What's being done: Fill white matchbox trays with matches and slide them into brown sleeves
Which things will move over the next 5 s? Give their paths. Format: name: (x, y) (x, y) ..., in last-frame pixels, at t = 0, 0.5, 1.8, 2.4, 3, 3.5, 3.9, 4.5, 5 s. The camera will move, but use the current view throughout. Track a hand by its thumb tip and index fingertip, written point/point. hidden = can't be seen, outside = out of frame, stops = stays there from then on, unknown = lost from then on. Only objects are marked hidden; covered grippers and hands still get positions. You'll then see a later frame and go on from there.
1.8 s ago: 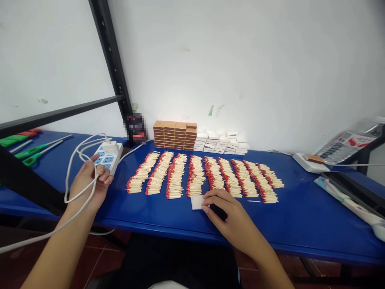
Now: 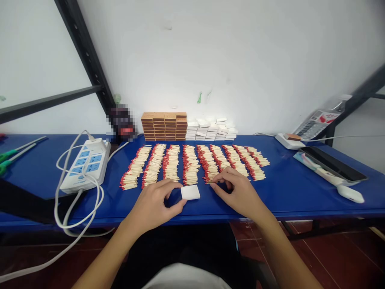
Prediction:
small bunch of red-tipped matches: hidden (210, 184) (210, 186) (210, 187) (191, 192) (192, 200) (193, 200) hidden hidden
right hand: (212, 183)/(212, 185) (212, 181)/(213, 187) (214, 184)/(216, 189) (213, 185)/(216, 191) (195, 191)/(196, 195) (198, 196)/(193, 197) (211, 181)/(209, 184) (219, 184)/(218, 185) (219, 185)/(219, 189)

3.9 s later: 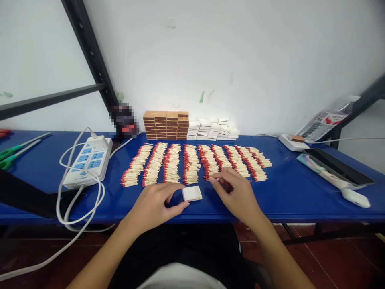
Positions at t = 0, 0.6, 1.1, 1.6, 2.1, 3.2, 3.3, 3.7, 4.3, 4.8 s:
small bunch of red-tipped matches: hidden (212, 183) (211, 184) (210, 186) (209, 186) (192, 198) (192, 198) hidden hidden hidden
right hand: (211, 180)/(209, 183) (219, 183)/(219, 185) (219, 184)/(219, 189) (218, 186)/(217, 187) (215, 184)/(216, 188) (208, 187)/(205, 190) (218, 180)/(215, 182) (221, 181)/(222, 186) (214, 183)/(214, 187) (214, 183)/(215, 187)

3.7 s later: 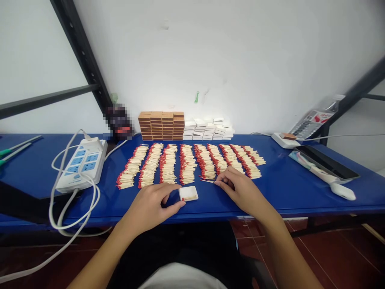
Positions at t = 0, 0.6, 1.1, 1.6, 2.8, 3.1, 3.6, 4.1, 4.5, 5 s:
small bunch of red-tipped matches: (209, 181) (206, 184) (205, 185) (205, 186) (187, 196) (189, 197) hidden hidden hidden hidden
right hand: (217, 180)/(218, 184) (210, 182)/(211, 186) (210, 182)/(211, 186) (210, 182)/(212, 187) (192, 192)/(192, 194) (214, 178)/(213, 181) (215, 180)/(214, 182) (215, 181)/(215, 185) stops

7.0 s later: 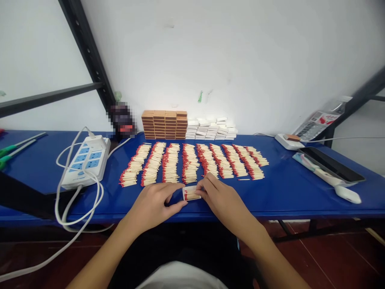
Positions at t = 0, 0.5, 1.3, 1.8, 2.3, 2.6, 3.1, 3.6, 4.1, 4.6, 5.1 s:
small bunch of red-tipped matches: hidden hidden (213, 180) (214, 180) (196, 189) (192, 193) hidden hidden hidden hidden hidden
small bunch of red-tipped matches: hidden hidden hidden hidden hidden hidden (211, 178) (211, 180) (195, 190) hidden hidden
right hand: (198, 188)/(199, 192) (210, 182)/(210, 186) (220, 179)/(221, 183) (221, 178)/(221, 182) (205, 186)/(204, 191) (203, 187)/(200, 188) (219, 178)/(217, 180) (217, 179)/(218, 183) (202, 187)/(202, 191) (216, 177)/(214, 180) (217, 178)/(216, 180)

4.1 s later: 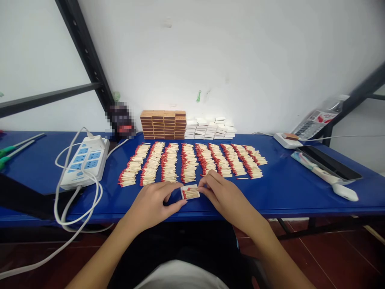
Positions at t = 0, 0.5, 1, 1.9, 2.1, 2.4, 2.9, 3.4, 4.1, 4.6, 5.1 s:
small bunch of red-tipped matches: hidden hidden (208, 177) (206, 178) (205, 178) (205, 181) (190, 190) hidden hidden hidden hidden
right hand: (200, 187)/(200, 190) (214, 176)/(213, 179) (215, 177)/(214, 180) (215, 177)/(214, 181) (211, 179)/(213, 182) (211, 178)/(212, 183) (196, 188)/(196, 190) (211, 177)/(209, 178) (214, 177)/(212, 177) stops

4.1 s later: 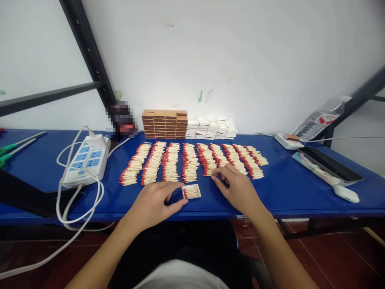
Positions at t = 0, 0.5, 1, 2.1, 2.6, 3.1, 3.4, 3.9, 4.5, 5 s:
small bunch of red-tipped matches: hidden (210, 176) (210, 177) (210, 179) (210, 181) (208, 184) (190, 189) (191, 190) (191, 191) hidden
right hand: (215, 177)/(213, 177) (216, 176)/(214, 178) (215, 176)/(214, 178) (215, 179)/(216, 182) (216, 180)/(217, 183) (212, 181)/(213, 185) (197, 187)/(197, 189) (200, 188)/(198, 190) (200, 185)/(202, 188) (217, 179)/(218, 182)

